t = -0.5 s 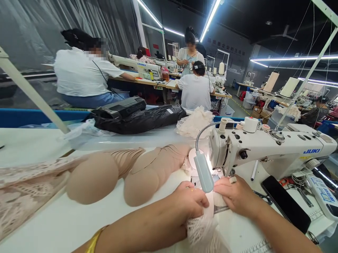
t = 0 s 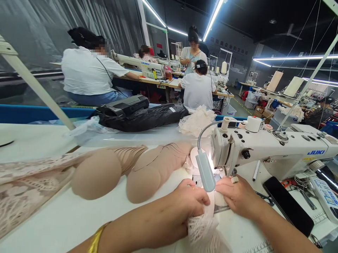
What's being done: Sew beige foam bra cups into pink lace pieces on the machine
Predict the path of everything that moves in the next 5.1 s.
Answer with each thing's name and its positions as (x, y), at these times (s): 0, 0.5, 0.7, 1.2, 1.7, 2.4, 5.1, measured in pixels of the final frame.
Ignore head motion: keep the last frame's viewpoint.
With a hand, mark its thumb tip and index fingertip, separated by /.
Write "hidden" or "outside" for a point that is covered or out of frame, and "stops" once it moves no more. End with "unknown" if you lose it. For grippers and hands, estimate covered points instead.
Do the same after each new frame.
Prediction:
beige bra cup with pink lace: (204, 219) (207, 209) (207, 208) (208, 201) (213, 188) (207, 196) (211, 195)
right hand: (225, 191)/(214, 196) (223, 193)/(214, 200) (220, 208)/(215, 217) (225, 200)/(219, 207) (227, 184)/(221, 185) (211, 210)/(204, 197) (230, 184)/(219, 182)

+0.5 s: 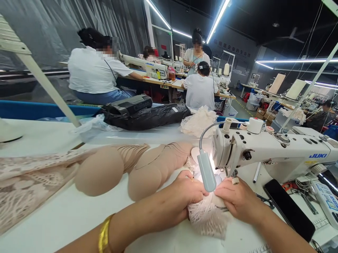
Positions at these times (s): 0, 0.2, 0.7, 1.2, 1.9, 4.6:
beige bra cup with pink lace: (207, 209) (207, 208) (208, 202) (213, 189) (208, 197) (212, 195)
right hand: (223, 194)/(214, 200) (220, 209)/(214, 218) (225, 201)/(219, 208) (227, 186)/(221, 186) (211, 210)/(205, 198) (231, 186)/(220, 182)

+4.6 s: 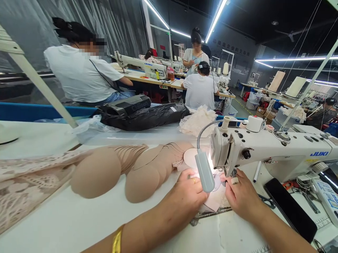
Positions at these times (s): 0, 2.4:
beige bra cup with pink lace: (211, 195) (186, 180)
left hand: (198, 195)/(205, 199) (195, 201)/(194, 214)
right hand: (231, 185)/(219, 182) (221, 191)/(218, 192)

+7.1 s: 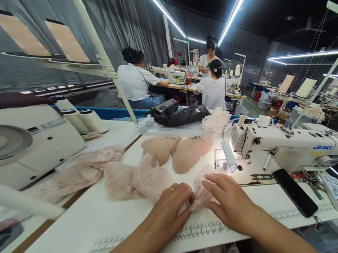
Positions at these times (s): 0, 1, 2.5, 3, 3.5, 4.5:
beige bra cup with pink lace: (203, 191) (201, 214) (210, 196) (201, 167) (209, 173) (217, 172)
right hand: (210, 201)/(202, 187) (209, 197)/(209, 194) (221, 195)/(215, 183) (223, 181)/(216, 181) (232, 179)/(225, 182) (237, 176)/(232, 179)

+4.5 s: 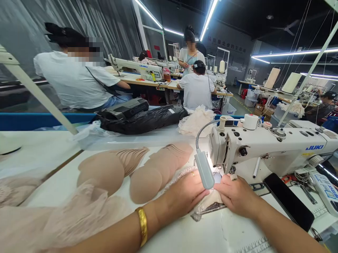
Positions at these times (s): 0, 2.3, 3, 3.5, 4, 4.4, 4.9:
beige bra cup with pink lace: (198, 191) (196, 236) (200, 230) (212, 222) (220, 217) (225, 218) (221, 213)
left hand: (208, 188)/(213, 190) (193, 249)/(201, 220) (194, 219)/(206, 216) (196, 249)/(200, 251) (200, 212)/(210, 203) (201, 211)/(213, 202) (195, 220)/(202, 224)
right hand: (224, 191)/(218, 196) outside/(220, 192) (210, 247)/(222, 197) (216, 201)/(211, 207) (222, 190)/(217, 197) (223, 189)/(221, 195) (223, 187)/(217, 191)

